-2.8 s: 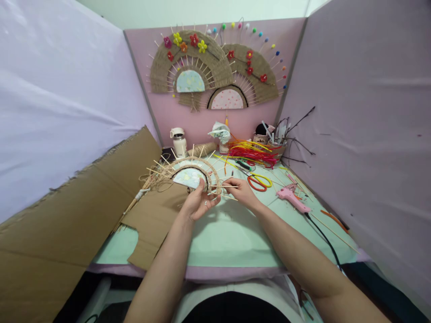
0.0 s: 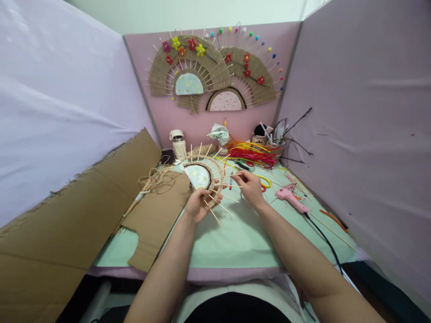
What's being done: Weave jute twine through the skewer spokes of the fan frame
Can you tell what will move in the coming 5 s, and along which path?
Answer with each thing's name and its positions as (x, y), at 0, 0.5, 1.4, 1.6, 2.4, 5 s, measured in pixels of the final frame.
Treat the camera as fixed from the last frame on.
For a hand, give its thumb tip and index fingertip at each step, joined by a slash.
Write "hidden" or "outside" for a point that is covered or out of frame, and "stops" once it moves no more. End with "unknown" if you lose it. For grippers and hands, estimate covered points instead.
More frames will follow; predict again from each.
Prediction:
semicircular fan frame with skewer spokes: (201, 173) (200, 173) (209, 178) (206, 177) (219, 184) (225, 211)
strand of jute twine: (230, 175) (238, 169) (232, 174) (237, 169) (236, 169) hidden
left hand: (210, 192)/(217, 180) (209, 192)/(216, 182) (209, 197)/(219, 179) (207, 195)/(217, 178) (212, 206)/(229, 192) (215, 183)/(216, 187)
right hand: (233, 175)/(234, 179) (242, 169)/(241, 171) (235, 174)/(235, 178) (241, 170)/(241, 172) (235, 172)/(235, 175) unknown

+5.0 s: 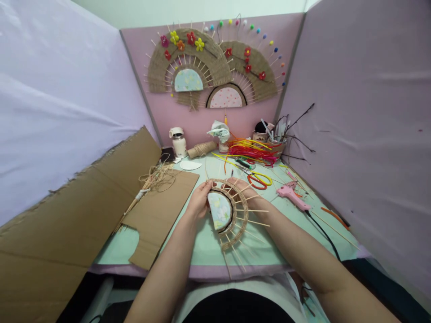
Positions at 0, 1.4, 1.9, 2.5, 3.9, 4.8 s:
semicircular fan frame with skewer spokes: (226, 209) (220, 227) (226, 231) (229, 233) (225, 236) (230, 240)
strand of jute twine: hidden (230, 179) (223, 186) (229, 177) (237, 164) (236, 175)
left hand: (215, 181)/(217, 185) (223, 194)/(224, 196) (227, 196)/(229, 198) (231, 199)/(236, 195) (229, 200)/(232, 198) (237, 205)/(239, 207)

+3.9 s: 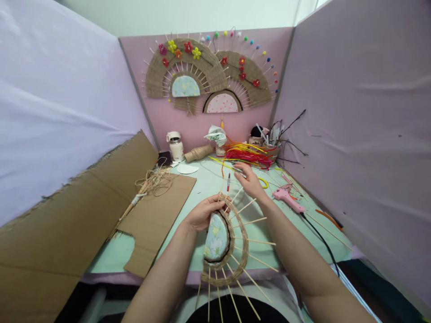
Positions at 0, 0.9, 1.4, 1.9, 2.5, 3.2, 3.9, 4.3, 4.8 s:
semicircular fan frame with skewer spokes: (223, 240) (227, 243) (230, 245) (232, 244) (225, 231) (226, 232) (223, 237) stops
strand of jute twine: (234, 168) (233, 178) (232, 182) (220, 196) (227, 188) (233, 175) (228, 193) (230, 197) (225, 191)
left hand: (226, 203)/(229, 201) (234, 209)/(236, 210) (238, 211)/(240, 214) (240, 208)/(240, 213) (226, 194)/(223, 192) (222, 192)/(224, 193) (219, 193)/(220, 191) (221, 192)/(223, 192) (222, 194)/(223, 194)
right hand: (235, 173)/(233, 169) (234, 178)/(235, 179) (234, 179)/(234, 181) (220, 200)/(222, 199) (229, 187)/(229, 191) (237, 175)/(237, 174) (231, 197)/(230, 196) (233, 205)/(232, 204) (230, 191)/(226, 193)

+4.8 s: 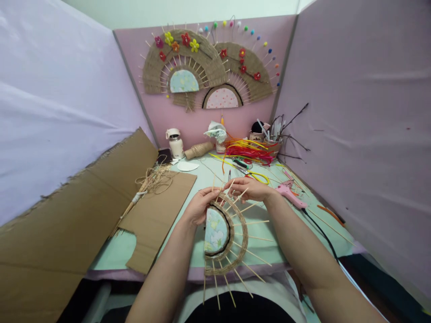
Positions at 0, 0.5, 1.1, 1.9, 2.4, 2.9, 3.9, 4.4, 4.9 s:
semicircular fan frame with skewer spokes: (223, 231) (222, 231) (223, 230) (220, 223) (218, 226) (217, 226) (216, 222) (213, 220) (209, 214)
strand of jute twine: (225, 188) (222, 188) (221, 189) (231, 180) (230, 190) (235, 180) (233, 196) (236, 183) (238, 179)
left hand: (222, 191)/(223, 191) (221, 191)/(224, 191) (221, 191)/(224, 189) (215, 187)/(215, 185) (207, 184)/(210, 185) (216, 191)/(210, 188) (208, 189)/(203, 187) (202, 187)/(196, 187) (194, 183)/(188, 184)
right hand: (231, 188)/(226, 190) (227, 185)/(221, 188) (224, 195)/(222, 194) (231, 177)/(232, 186) (230, 194)/(232, 195) (235, 179)/(238, 182) (234, 201)/(236, 202) (236, 181)/(238, 185) (239, 177)/(242, 181)

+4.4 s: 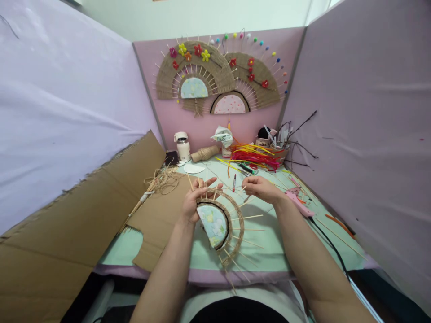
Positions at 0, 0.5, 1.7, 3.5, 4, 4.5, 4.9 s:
semicircular fan frame with skewer spokes: (219, 222) (215, 216) (210, 204) (205, 194) (213, 184) (210, 182) (208, 180)
strand of jute twine: (242, 187) (244, 183) (244, 176) hidden hidden hidden hidden
left hand: (209, 189)/(203, 189) (202, 185)/(196, 186) (193, 183)/(187, 183) (187, 186)/(188, 182) (194, 182)/(194, 179) (230, 195)/(233, 206) (217, 186)/(224, 189)
right hand: (242, 185)/(244, 189) (245, 182)/(248, 186) (245, 175)/(245, 177) unknown

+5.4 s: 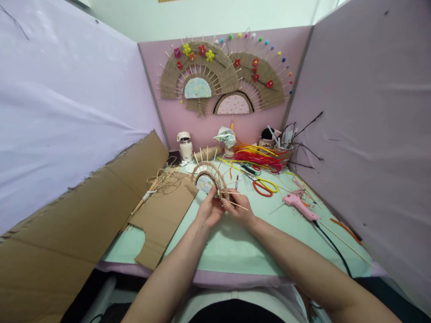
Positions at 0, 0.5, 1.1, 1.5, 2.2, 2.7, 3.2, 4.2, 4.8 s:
semicircular fan frame with skewer spokes: (208, 181) (194, 180) (188, 179) (188, 178) (188, 179) (189, 179) (191, 178) (178, 179) (180, 180)
strand of jute twine: (222, 193) (219, 199) (219, 197) (234, 181) (220, 193) (218, 198) (219, 199) (227, 188) (215, 196)
left hand: (215, 185)/(224, 187) (204, 184)/(206, 176) (198, 185)/(201, 177) (201, 184)/(205, 177) (198, 183)/(201, 175) (197, 181)/(202, 176) (197, 182)/(205, 176) (191, 179)/(198, 173) (188, 180)/(201, 176)
right hand: (223, 200)/(219, 194) (215, 211)/(211, 204) (222, 201)/(217, 203) (238, 181)/(235, 185) (222, 195)/(222, 199) (220, 201)/(219, 204) (220, 203)/(219, 208) (231, 187)/(230, 192) (220, 201)/(215, 200)

